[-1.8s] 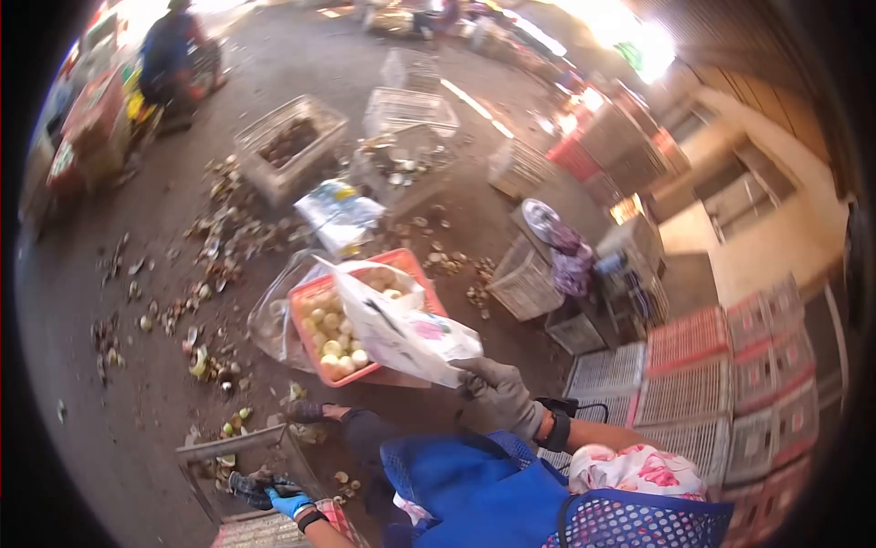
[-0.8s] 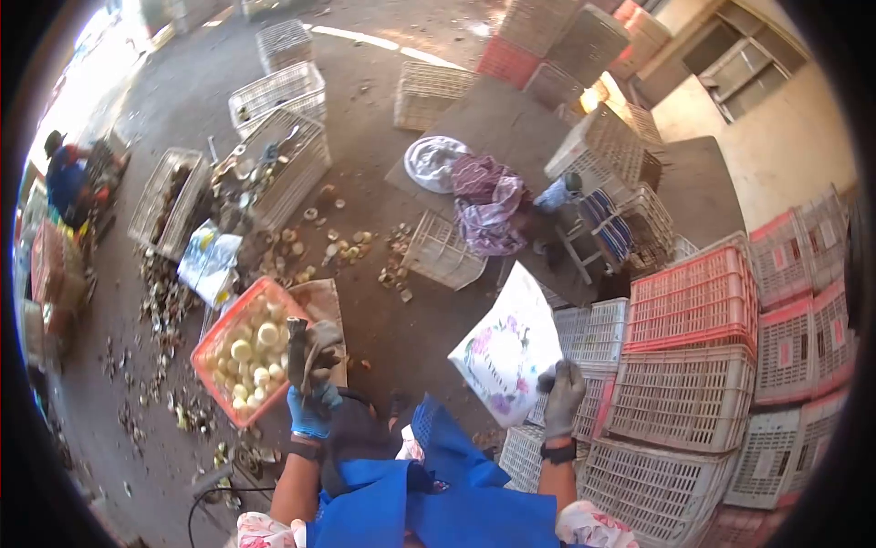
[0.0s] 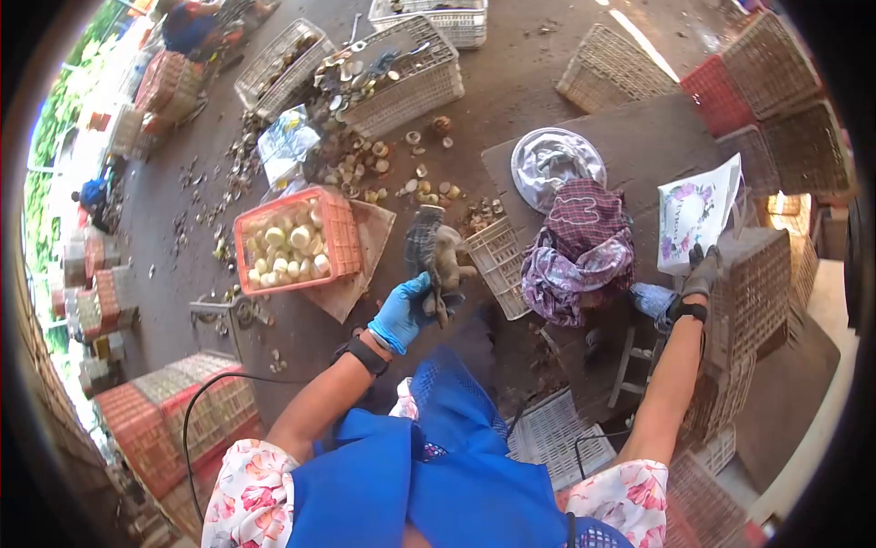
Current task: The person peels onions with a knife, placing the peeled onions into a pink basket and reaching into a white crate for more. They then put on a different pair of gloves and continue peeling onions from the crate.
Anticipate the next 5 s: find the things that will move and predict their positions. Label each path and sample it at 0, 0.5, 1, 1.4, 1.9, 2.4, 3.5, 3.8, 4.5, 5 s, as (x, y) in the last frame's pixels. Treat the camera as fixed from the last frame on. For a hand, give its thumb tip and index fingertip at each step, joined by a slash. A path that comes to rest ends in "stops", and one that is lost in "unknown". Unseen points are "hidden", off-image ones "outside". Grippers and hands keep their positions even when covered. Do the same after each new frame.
dark gray work glove: (423, 244) (466, 275) (505, 264) (562, 210) (554, 196) (554, 196) (554, 196) (554, 196) hidden hidden
tan work glove: (449, 267) (508, 260) (537, 319) (601, 378) (585, 307) (477, 267) (263, 237) (271, 170) (310, 39) outside
left hand: (426, 274)/(447, 275) (479, 287)/(497, 287) (484, 283)/(496, 291) (582, 248)/(581, 248) (539, 353)/(536, 348) (477, 280)/(487, 269) (277, 262)/(278, 257) (284, 185)/(293, 177) (297, 48)/(318, 37) outside
right hand: (713, 247)/(708, 244) (537, 257)/(523, 248) (580, 333)/(582, 314) (625, 399)/(629, 382) (597, 340)/(593, 320) (512, 330)/(530, 301) (265, 227)/(267, 225) (251, 180)/(252, 175) (297, 55)/(296, 54) (320, 2)/outside

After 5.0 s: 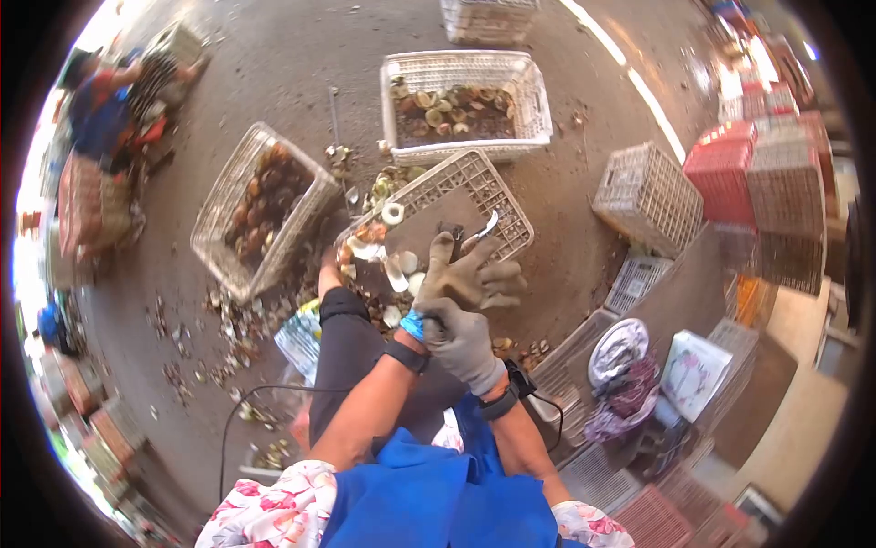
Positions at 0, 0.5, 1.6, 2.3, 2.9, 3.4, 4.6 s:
tan work glove: (465, 277) (394, 211) (366, 269) (343, 312) (315, 285) hidden hidden
dark steel cleaver: (450, 238) (450, 238) (450, 238) (450, 238) (450, 238) (457, 251) (418, 305)
left hand: (450, 233)/(508, 241) (388, 180)/(426, 196) (353, 247)/(387, 241) (350, 310)/(374, 279) (333, 256)/(345, 247) (224, 228)/(230, 219) (265, 173)/(256, 158)
right hand: (428, 320)/(425, 307) (354, 253)/(359, 240) (337, 287)/(338, 286) (296, 321)/(302, 324) (292, 316)/(293, 313) (423, 286)/(439, 268) (384, 331)/(404, 321)

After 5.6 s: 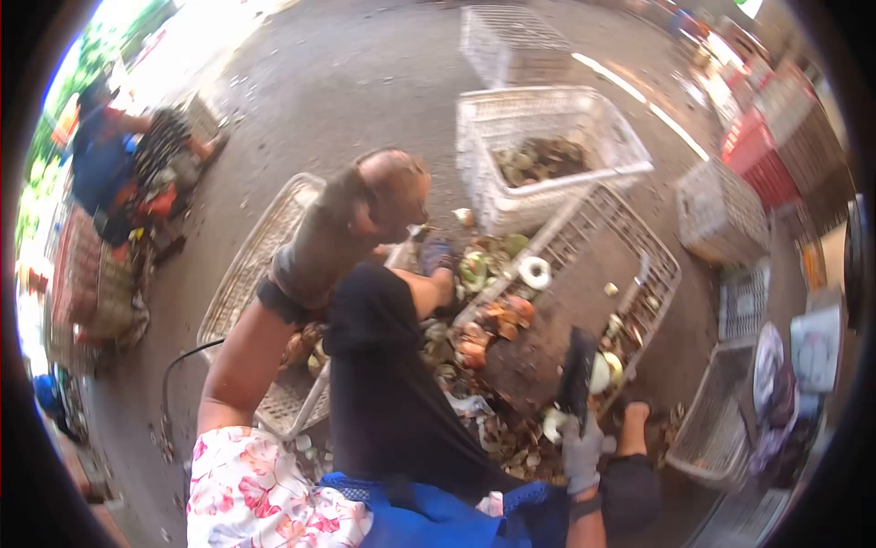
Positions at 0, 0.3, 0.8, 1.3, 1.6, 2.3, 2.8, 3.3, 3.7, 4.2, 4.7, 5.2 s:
dark steel cleaver: (578, 373) (606, 378) (569, 384) (573, 381) (562, 365) (567, 396) (567, 392) (563, 411) (553, 377) (580, 393) (625, 404) (548, 384)
reddish-brown onion: (393, 192) (558, 364) (554, 370) (553, 366) (547, 380) (550, 364) (547, 376) (543, 372) (538, 380) stops
left hand: (375, 213)/(408, 182) (548, 388)/(563, 328) (551, 399)/(557, 348) (550, 392)/(554, 344) (540, 399)/(555, 350) (546, 391)/(554, 331) (545, 401)/(552, 352) (547, 396)/(540, 352) (538, 405)/(536, 361) (561, 375)/(539, 347) (544, 361)/(533, 357) (543, 366)/(547, 341)
right hand: (566, 420)/(568, 411) (586, 429)/(586, 423) (576, 444)/(587, 419) (578, 438)/(585, 423) (565, 398)/(569, 397) (562, 438)/(563, 434) (581, 445)/(590, 422) (580, 469)/(590, 444) (566, 422)/(573, 402) (558, 442)/(562, 437) (559, 444)/(565, 431) (527, 426)/(531, 418)

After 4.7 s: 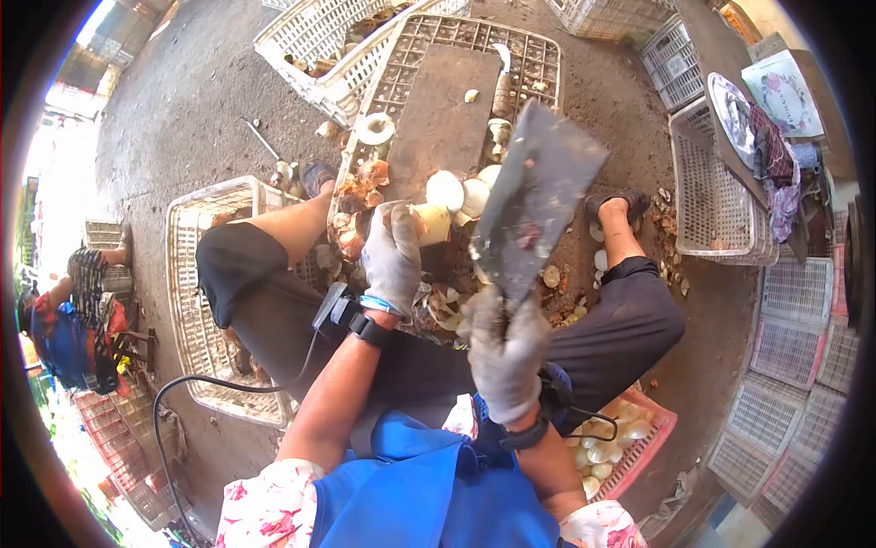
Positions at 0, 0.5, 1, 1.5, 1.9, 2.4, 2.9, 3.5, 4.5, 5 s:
pink basket of peeled onions: (616, 445) (616, 445) (616, 445) (616, 445) (616, 445) (616, 445) (616, 445) (616, 445) (616, 445) (587, 466)
dark steel cleaver: (534, 203) (431, 232) (434, 223) (437, 226) (441, 225) (479, 213) (494, 208) (628, 468) (681, 462) outside
reddish-brown onion: (427, 225) (411, 229) (416, 222) (415, 226) (416, 230) (449, 220) (480, 197) (615, 462) hidden hidden
left hand: (404, 207)/(405, 210) (395, 214)/(386, 185) (426, 237)/(408, 192) (414, 241)/(405, 198) (406, 234)/(405, 207) (418, 235)/(429, 206) (434, 210)/(425, 202) (409, 215)/(406, 210) (518, 289)/(551, 227) (626, 401)/(637, 385)
right hand: (469, 292)/(474, 272) (436, 288)/(442, 277) (435, 285)/(444, 275) (441, 287)/(448, 278) (453, 291)/(457, 286) (484, 267)/(485, 273) (512, 269)/(486, 275) (607, 497)/(609, 494) (653, 471)/(651, 467) (515, 547)/(505, 541)

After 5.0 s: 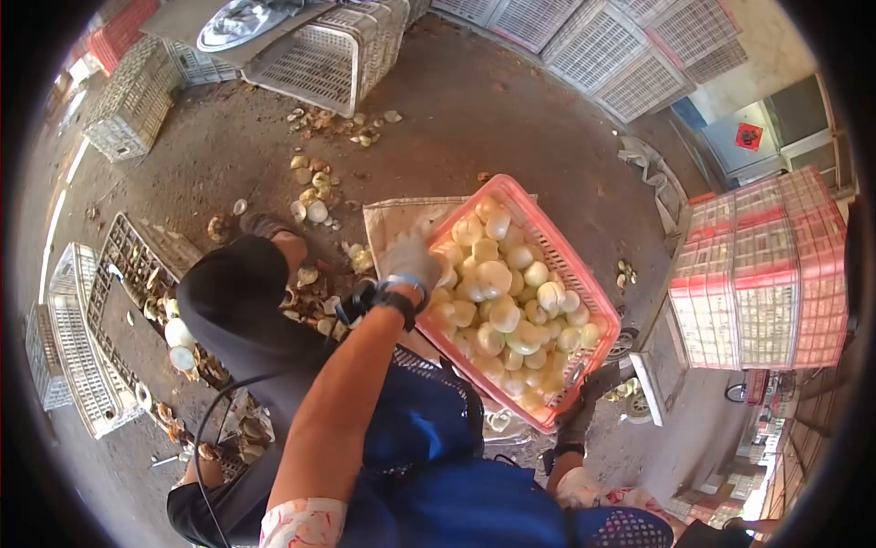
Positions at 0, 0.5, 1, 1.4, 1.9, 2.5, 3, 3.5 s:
pink basket of peeled onions: (509, 301) (495, 301) (490, 286) (454, 409) stops
dark steel cleaver: (600, 384) (591, 359) (566, 365) hidden hidden hidden (339, 198) (339, 198)
stool with white sack cushion: hidden hidden hidden hidden hidden (382, 386) (435, 477) (407, 459)
left hand: (424, 254)/(416, 233) (404, 262)/(403, 248) (399, 218)/(391, 202) unknown
right hand: (595, 385)/(585, 392) (581, 378)/(573, 383) (535, 358)/(527, 355) (406, 305)/(402, 303) (278, 337)/(284, 333) (310, 286)/(315, 289) (300, 290)/(304, 294) (375, 211)/(378, 211)

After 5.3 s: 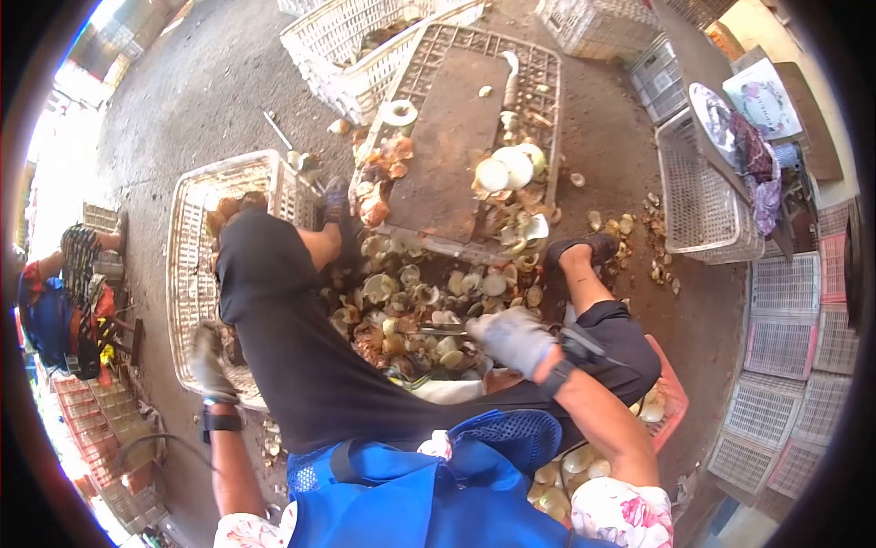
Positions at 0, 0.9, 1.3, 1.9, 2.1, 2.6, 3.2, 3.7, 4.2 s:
dark steel cleaver: (445, 329) (556, 244) (565, 220) (531, 198) (468, 224) (461, 231) (529, 232) (464, 257) (439, 270)
golden-brown onion: hidden hidden hidden (215, 310) (223, 308) (214, 308) (358, 222) (424, 251) (421, 247)
left hand: (206, 330)/(210, 322) (368, 229)/(356, 227) (383, 198)/(357, 202) (215, 298)/(212, 295) (222, 304)/(219, 311) (193, 297)/(197, 296) (385, 262)/(375, 199) (438, 281)/(412, 226) (429, 275)/(413, 225)
right hand: (486, 339)/(483, 333) (549, 268)/(544, 271) (559, 245)/(554, 242) (545, 246)/(544, 244) (486, 262)/(485, 264) (475, 291)/(479, 290) (528, 296)/(538, 272) (490, 333)/(492, 304) (483, 353)/(484, 308)

